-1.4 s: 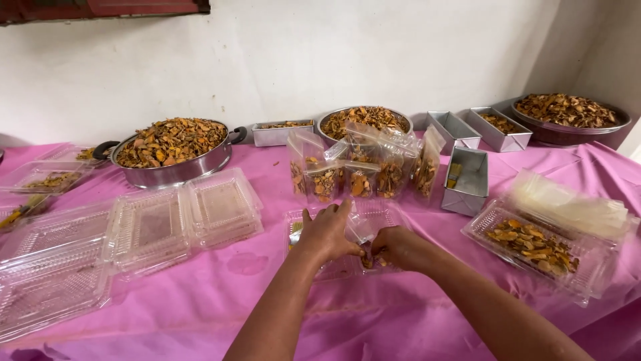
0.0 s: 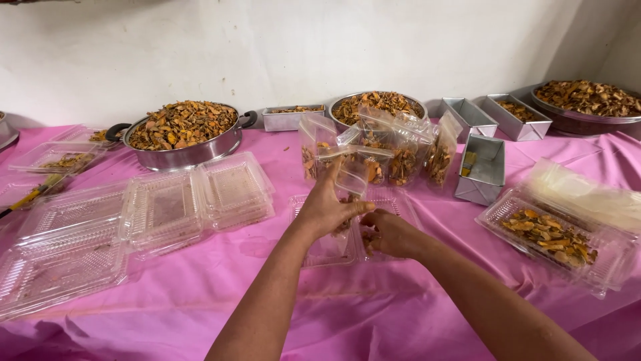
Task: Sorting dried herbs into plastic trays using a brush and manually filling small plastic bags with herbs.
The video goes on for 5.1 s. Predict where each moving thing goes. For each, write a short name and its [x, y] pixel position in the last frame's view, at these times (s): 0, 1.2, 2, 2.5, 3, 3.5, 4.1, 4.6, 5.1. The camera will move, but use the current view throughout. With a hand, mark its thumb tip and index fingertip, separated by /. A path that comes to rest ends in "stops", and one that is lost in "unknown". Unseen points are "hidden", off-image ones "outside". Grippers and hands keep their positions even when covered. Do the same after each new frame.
small clear zip bag: [348, 199] [362, 204] [364, 212] [378, 210] [352, 191] [351, 191] [320, 182] [360, 208] [364, 209]
small bunch of dried herb pieces: [372, 244] [392, 247] [394, 251] [392, 249] stops
left hand: [379, 206]/[342, 157] [391, 222]/[359, 169] [385, 232]/[360, 173] [391, 230]/[368, 180] [384, 195]/[343, 156] [379, 197]/[341, 156] [356, 192]/[312, 140] [386, 232]/[359, 170] [389, 227]/[359, 172]
right hand: [370, 247]/[360, 226] [391, 188]/[380, 174] [404, 253]/[401, 252] [379, 193]/[373, 185] [404, 240]/[390, 228] [382, 240]/[371, 234] [351, 264]/[348, 265] [382, 186]/[385, 179] [396, 250]/[380, 235]

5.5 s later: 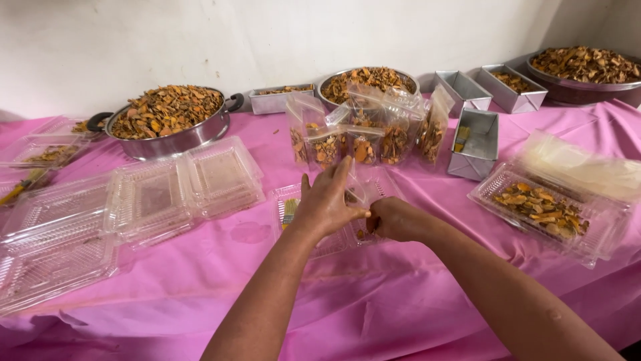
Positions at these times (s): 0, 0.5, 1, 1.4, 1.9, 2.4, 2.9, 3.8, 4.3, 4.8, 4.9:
open clear plastic clamshell tray: [343, 214] [343, 214] [343, 214] [343, 214] [343, 214] [343, 214] [343, 214] [343, 214] [351, 225] stops
small bunch of dried herb pieces: [371, 228] [383, 235] [383, 235] [383, 235] [383, 235] [383, 235] [383, 235] [373, 241] [375, 249] [377, 256] [376, 256]
right hand: [376, 231]/[373, 228] [366, 183]/[353, 179] [404, 226]/[401, 222] [405, 224]/[403, 225] [399, 220]/[392, 218] [395, 232]/[393, 230] [408, 228]/[401, 231] [378, 239]/[369, 231] [378, 265]/[375, 260] stops

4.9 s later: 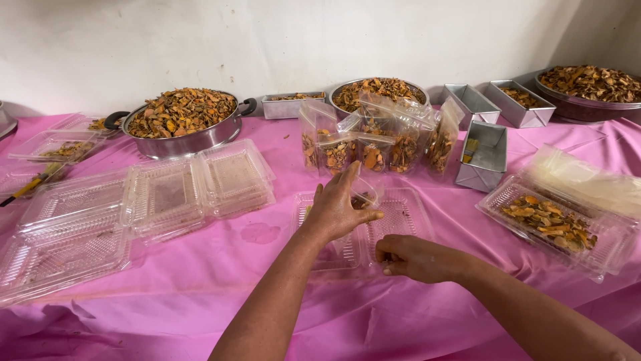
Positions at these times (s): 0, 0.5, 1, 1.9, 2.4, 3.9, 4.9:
small clear zip bag: [365, 199] [364, 199] [365, 200] [339, 181] [339, 185] [357, 204] [355, 205]
small bunch of dried herb pieces: [387, 261] [393, 256] [411, 256] [411, 256] [403, 253] hidden hidden
left hand: [387, 217]/[358, 162] [386, 218]/[358, 165] [389, 219]/[361, 165] [366, 181]/[333, 141] [366, 191]/[331, 150] [388, 213]/[351, 161] [385, 211]/[350, 160]
right hand: [385, 274]/[384, 266] [386, 271]/[384, 265] [401, 213]/[397, 203] [408, 226]/[390, 225] [403, 264]/[399, 261] [408, 272]/[395, 264] [430, 269]/[405, 255]

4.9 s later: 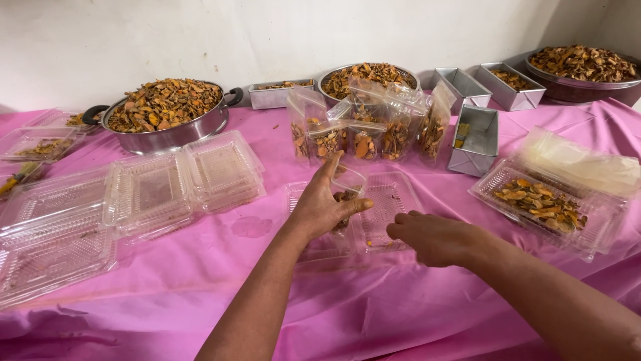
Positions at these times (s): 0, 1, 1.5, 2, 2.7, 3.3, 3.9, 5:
small clear zip bag: [346, 197] [351, 196] [354, 196] [351, 194] [358, 193] [368, 195] [363, 193] [354, 199]
left hand: [377, 202]/[339, 150] [382, 205]/[345, 150] [385, 206]/[348, 151] [379, 206]/[343, 150] [387, 205]/[353, 149] [394, 212]/[362, 157] [392, 214]/[359, 155] [378, 211]/[349, 153]
right hand: [424, 257]/[398, 244] [416, 261]/[394, 244] [414, 251]/[405, 249] [415, 257]/[411, 252] [414, 263]/[407, 250] [390, 165]/[393, 148] [380, 166]/[377, 151] [378, 229]/[377, 231]

